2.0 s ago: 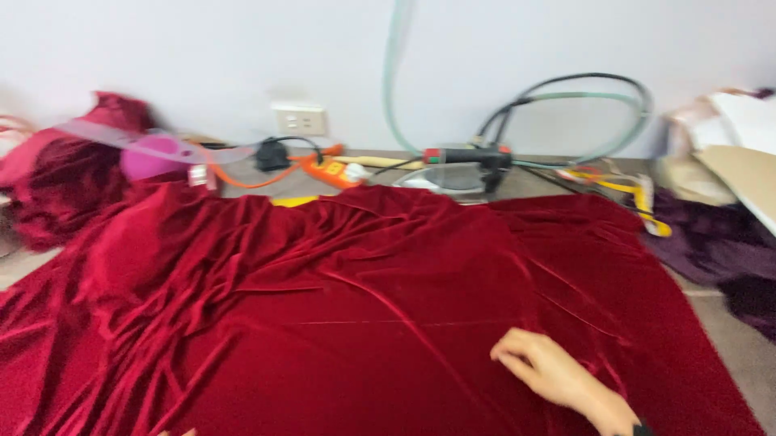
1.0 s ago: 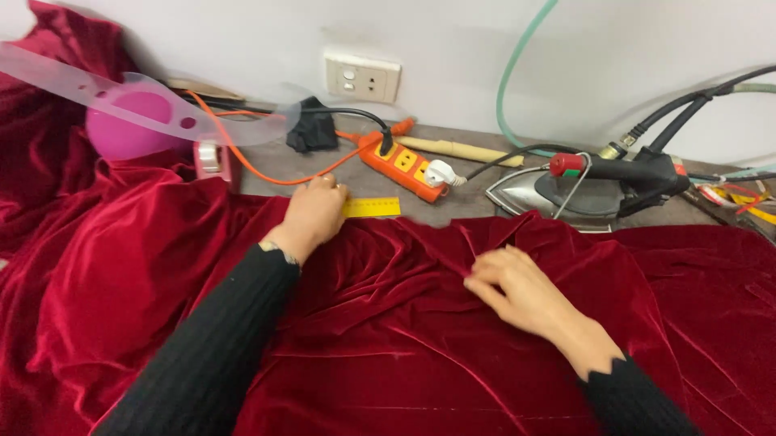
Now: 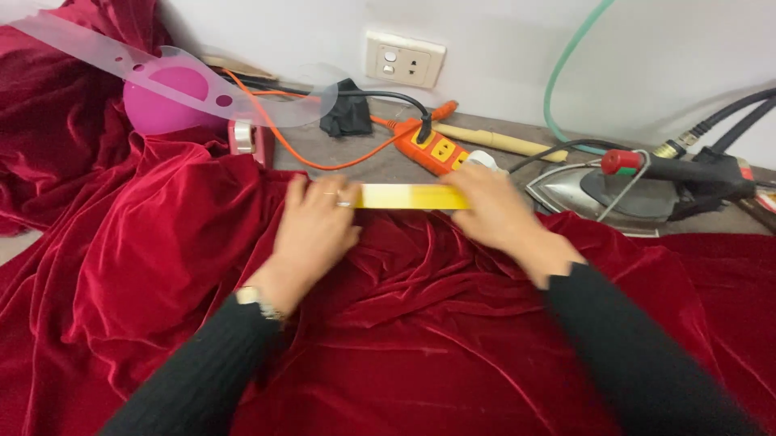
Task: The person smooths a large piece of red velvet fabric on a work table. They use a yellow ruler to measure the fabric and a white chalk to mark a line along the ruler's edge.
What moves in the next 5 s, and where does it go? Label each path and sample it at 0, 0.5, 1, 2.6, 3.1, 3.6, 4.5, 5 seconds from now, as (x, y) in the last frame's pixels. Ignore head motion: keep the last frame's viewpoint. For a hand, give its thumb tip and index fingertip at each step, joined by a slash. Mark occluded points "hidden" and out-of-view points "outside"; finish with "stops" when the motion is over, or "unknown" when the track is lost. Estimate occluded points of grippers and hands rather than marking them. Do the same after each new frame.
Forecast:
yellow ruler: (378, 196) (501, 343) outside outside outside outside outside outside
left hand: (351, 232)/(354, 188) outside outside outside outside outside outside outside
right hand: (463, 212)/(441, 183) outside outside outside unknown

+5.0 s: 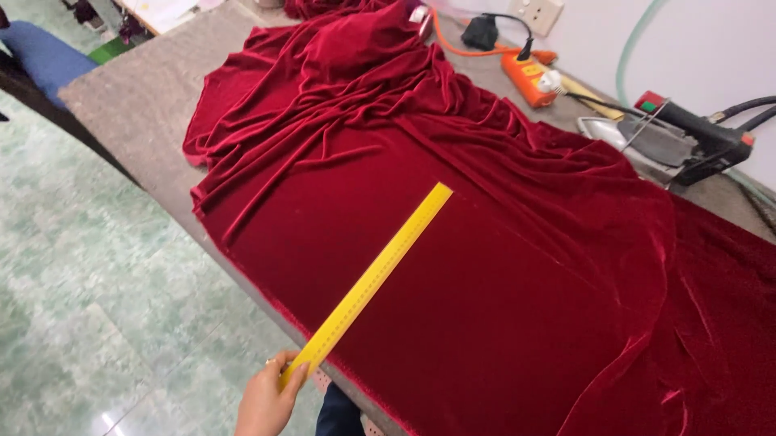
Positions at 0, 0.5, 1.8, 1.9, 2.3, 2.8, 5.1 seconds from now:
yellow ruler: (356, 296) (308, 206) (316, 223) (316, 224) (188, 105) (176, 86) hidden
large red velvet fabric: (479, 236) (479, 236) (479, 236) (479, 236) (479, 236) (479, 236) (458, 255)
left hand: (304, 363)/(303, 362) (331, 341)/(327, 328) unknown

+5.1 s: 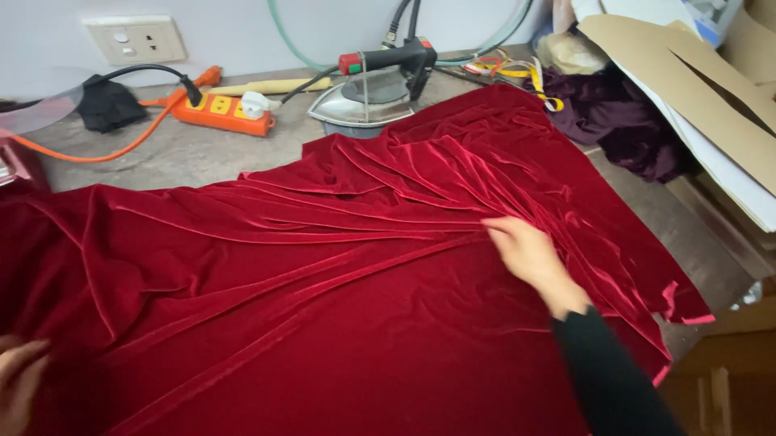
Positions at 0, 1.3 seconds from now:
large red velvet fabric: (346, 297) (305, 304)
left hand: (48, 359)/(48, 344) (114, 328)/(99, 292)
right hand: (492, 233)/(485, 222) (440, 196)/(430, 182)

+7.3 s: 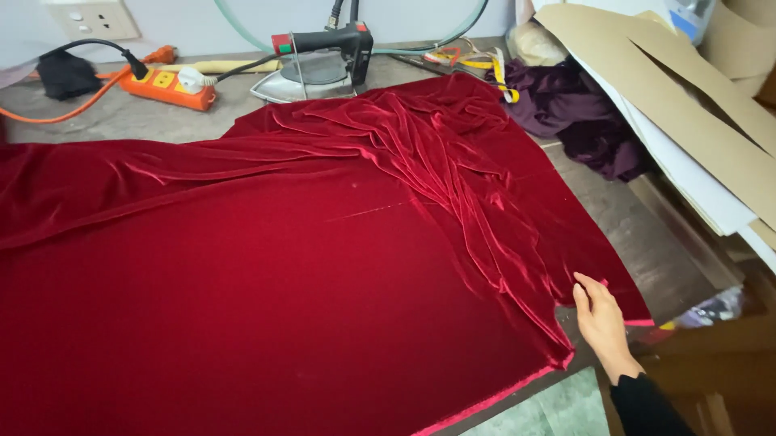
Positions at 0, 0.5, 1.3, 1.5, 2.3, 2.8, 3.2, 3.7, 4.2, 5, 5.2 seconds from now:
large red velvet fabric: (279, 254) (288, 263) (292, 270) (294, 269) (300, 268) (298, 273) (293, 276) (297, 279) (298, 290) (312, 292) (312, 292)
left hand: (118, 432)/(84, 409) outside/(207, 414) outside outside outside outside outside outside outside outside outside/(284, 435)
right hand: (576, 288)/(572, 275) (585, 279)/(581, 257) (528, 409)/(516, 382) (530, 407)/(518, 380) (520, 405)/(504, 378) (512, 407)/(497, 387) (509, 409)/(495, 387) (505, 411)/(490, 388) (509, 408)/(495, 394) (532, 291)/(527, 270) (523, 272)/(529, 252)

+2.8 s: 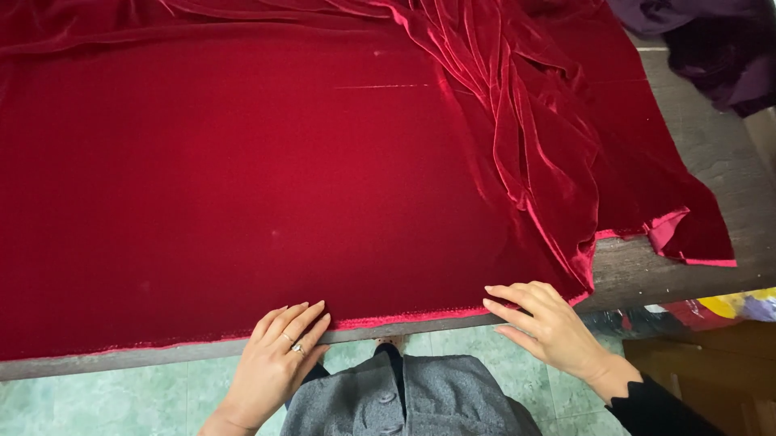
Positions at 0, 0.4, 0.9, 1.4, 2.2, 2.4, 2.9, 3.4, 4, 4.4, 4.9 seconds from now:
large red velvet fabric: (309, 151) (302, 151) (300, 151) (296, 157) (304, 157) (304, 157) (295, 157) (296, 157) (296, 158) (303, 159) (294, 159)
left hand: (327, 344)/(331, 315) (330, 344)/(329, 319) (323, 345)/(322, 318) (321, 347)/(324, 329) (306, 338)/(303, 313) (262, 313)/(253, 287) (250, 317)/(236, 284) (252, 320)/(237, 289) (256, 319)/(239, 290) (255, 319)/(237, 289) (239, 282)/(211, 250)
right hand: (497, 329)/(484, 304) (495, 332)/(484, 305) (488, 331)/(477, 303) (493, 330)/(481, 311) (562, 215)/(564, 191) (560, 197)/(575, 177) (597, 192)/(606, 188) (620, 191)/(625, 168) (539, 196)/(543, 167) (547, 180)/(552, 159) (482, 101)/(478, 81)

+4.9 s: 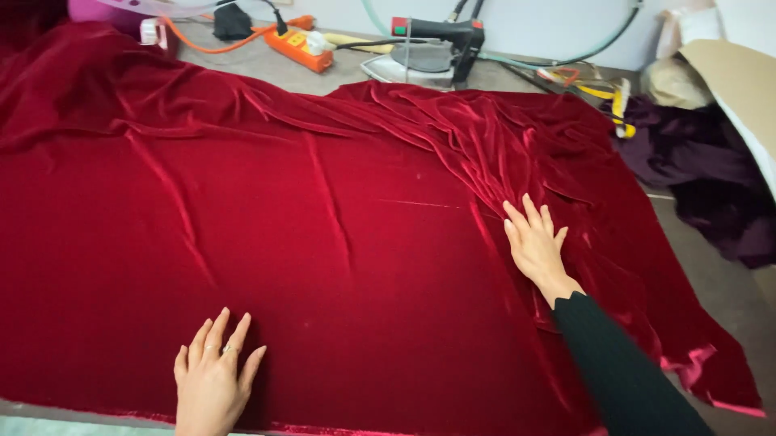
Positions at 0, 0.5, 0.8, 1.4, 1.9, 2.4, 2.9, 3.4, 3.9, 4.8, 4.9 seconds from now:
left hand: (262, 356)/(246, 320) (264, 357)/(242, 323) (264, 360)/(243, 323) (239, 369)/(220, 332) (223, 371)/(205, 332) (215, 373)/(196, 334) (171, 386)/(161, 351) (85, 362)/(80, 330) (67, 424)/(73, 393) (53, 423)/(60, 412) (54, 425)/(55, 408)
right hand: (511, 223)/(508, 205) (524, 221)/(521, 202) (526, 214)/(524, 196) (555, 259)/(556, 230) (579, 365)/(587, 333) (587, 370)/(597, 340) (564, 371)/(571, 346) (362, 378)/(354, 353) outside/(264, 431) outside/(270, 428) outside/(267, 428)

